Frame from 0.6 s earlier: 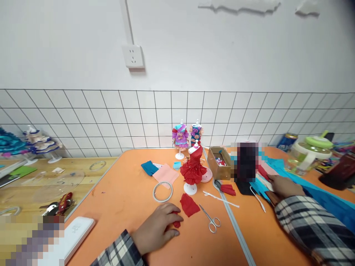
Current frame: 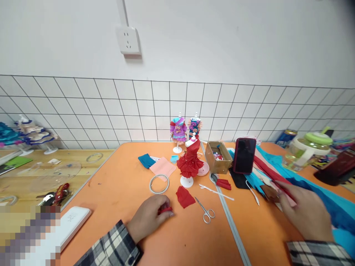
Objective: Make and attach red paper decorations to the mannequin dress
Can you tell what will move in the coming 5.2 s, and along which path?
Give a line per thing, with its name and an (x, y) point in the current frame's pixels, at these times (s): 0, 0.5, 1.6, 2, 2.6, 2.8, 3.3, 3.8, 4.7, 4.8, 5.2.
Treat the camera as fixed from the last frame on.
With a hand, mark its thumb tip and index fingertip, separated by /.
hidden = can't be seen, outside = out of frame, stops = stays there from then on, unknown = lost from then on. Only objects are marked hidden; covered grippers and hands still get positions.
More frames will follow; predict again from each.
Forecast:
large red crepe paper roll: (276, 177) (290, 188) stops
small flat red paper piece: (185, 197) (183, 194) (192, 198) (182, 196) (181, 207) (183, 207) stops
short folded red paper bundle: (165, 210) (169, 199) (157, 182) (154, 185) (154, 185) (154, 185) (153, 187) (155, 181) (155, 187) stops
long folded red paper strip: (224, 184) (224, 184) (224, 184) (224, 184) (224, 184) (224, 184) (224, 184) (223, 185) (179, 201) (178, 199) (181, 195)
left hand: (173, 212)/(167, 211) (171, 186)/(171, 194) (154, 196)/(156, 199) (149, 197)/(154, 192) (176, 209)/(175, 198) (169, 201)/(170, 192) (149, 187)/(152, 182) (152, 186)/(151, 183) (183, 201)/(180, 198) (184, 201)/(179, 202) (176, 198)/(176, 199)
right hand: (275, 191)/(272, 184) (178, 212)/(183, 210) (163, 189)/(159, 186) (182, 198)/(184, 196) (183, 200)/(183, 209) (187, 196)/(188, 206) (203, 189)/(201, 193) (226, 183)/(225, 182) (186, 203)/(183, 207) (188, 202)/(186, 207) (191, 195)/(192, 196)

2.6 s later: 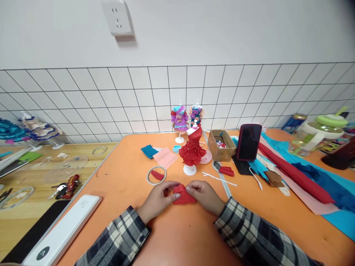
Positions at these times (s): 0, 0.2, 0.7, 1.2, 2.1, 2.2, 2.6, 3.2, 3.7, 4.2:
long folded red paper strip: (226, 171) (226, 171) (226, 171) (225, 172) (182, 188) (181, 187) (183, 183) (181, 205) (180, 195) (180, 193)
left hand: (179, 196)/(178, 186) (172, 189)/(173, 180) (153, 177)/(156, 172) (155, 175)/(154, 173) (186, 188)/(183, 186) (187, 188)/(182, 189) (178, 186)/(179, 187) (181, 189)/(180, 186) (177, 204)/(180, 194) (179, 190)/(174, 195)
right hand: (186, 187)/(187, 196) (190, 184)/(191, 193) (206, 177)/(204, 181) (228, 171)/(227, 170) (188, 190)/(186, 194) (191, 189)/(189, 194) (194, 183)/(194, 183) (190, 186)/(192, 187) (192, 188)/(191, 187) (194, 187)/(196, 187)

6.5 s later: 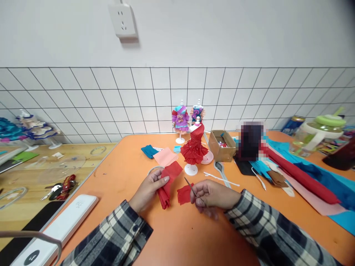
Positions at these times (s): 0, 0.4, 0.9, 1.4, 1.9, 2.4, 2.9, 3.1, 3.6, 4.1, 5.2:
small metal scissors: (193, 191) (197, 201) (194, 202) (196, 207) (195, 207) (196, 212) (196, 210) (196, 211) (196, 211) (195, 211) (193, 215)
long folded red paper strip: (167, 183) (176, 193) (175, 195) (175, 205) (175, 206) (173, 211) (172, 211) (175, 212) (176, 214) (178, 216) (177, 217)
left hand: (172, 178)/(171, 174) (181, 189)/(180, 184) (179, 194)/(178, 168) (184, 197)/(179, 199) (184, 196)/(184, 191) (186, 204)/(182, 205) (185, 201)/(183, 202) (187, 203)/(184, 207) (186, 200)/(186, 205) (189, 206)/(187, 209) (189, 214)/(188, 215)
right hand: (195, 206)/(194, 203) (194, 208)/(193, 213) (195, 213)/(194, 214) (201, 215)/(191, 221) (198, 216)/(192, 219) (198, 224)/(194, 226) (199, 222)/(190, 223) (199, 222)/(191, 224) (196, 221)/(188, 221) (198, 221)/(190, 226) (196, 230)/(187, 230)

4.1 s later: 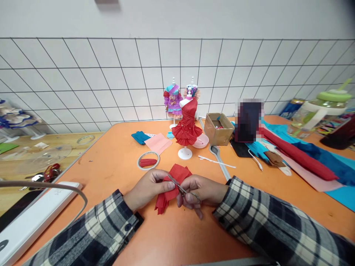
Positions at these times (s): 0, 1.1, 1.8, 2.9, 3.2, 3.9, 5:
small metal scissors: (184, 191) (183, 196) (204, 170) hidden hidden (205, 180) (205, 180)
long folded red paper strip: (165, 197) (165, 200) (165, 168) (175, 183) (176, 180) (185, 179) (174, 195)
left hand: (178, 186)/(177, 190) (179, 196)/(178, 197) (171, 170)/(173, 170) (183, 186)/(179, 165) (183, 187)/(181, 167) (186, 190)/(181, 191) (174, 181)/(181, 182)
right hand: (186, 200)/(179, 207) (185, 210)/(176, 212) (208, 179)/(205, 170) (178, 184)/(174, 180) (181, 182)/(180, 182) (200, 160)/(198, 161) (180, 183)/(178, 186)

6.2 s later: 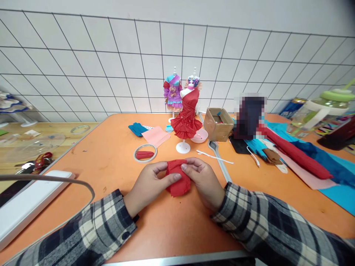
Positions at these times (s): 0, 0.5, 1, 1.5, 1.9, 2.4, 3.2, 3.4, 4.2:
small metal scissors: hidden (201, 170) (200, 170) (202, 167) (195, 166) (191, 190) (189, 191) stops
long folded red paper strip: (178, 178) (161, 174) (162, 173) (161, 176) (157, 179) (158, 184) (159, 185) (160, 186) (162, 194)
left hand: (181, 173)/(181, 170) (166, 163)/(168, 167) (165, 161)/(167, 166) (164, 165)/(165, 168) (162, 169)/(162, 171) (168, 172)/(166, 175) (169, 175)/(167, 178) (172, 177)/(168, 182) (174, 182)/(173, 188)
right hand: (180, 166)/(182, 164) (204, 164)/(204, 167) (213, 173)/(209, 175) (207, 169)/(205, 171) (192, 175)/(190, 170) (197, 203)/(189, 207) (193, 205)/(187, 207) (192, 206)/(185, 206) (195, 211)/(182, 206)

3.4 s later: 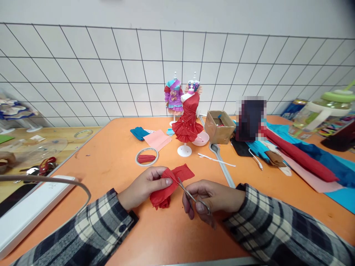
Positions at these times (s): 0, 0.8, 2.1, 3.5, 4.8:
long folded red paper strip: (163, 191) (165, 199) (168, 202) (166, 204) (170, 194)
left hand: (175, 181)/(171, 186) (177, 186)/(175, 192) (181, 191)/(181, 200) (181, 197)/(174, 204) (181, 183)/(178, 170)
right hand: (195, 212)/(188, 211) (198, 217)/(185, 211) (196, 214)/(186, 214) (188, 216)/(186, 215) (188, 176)/(184, 175)

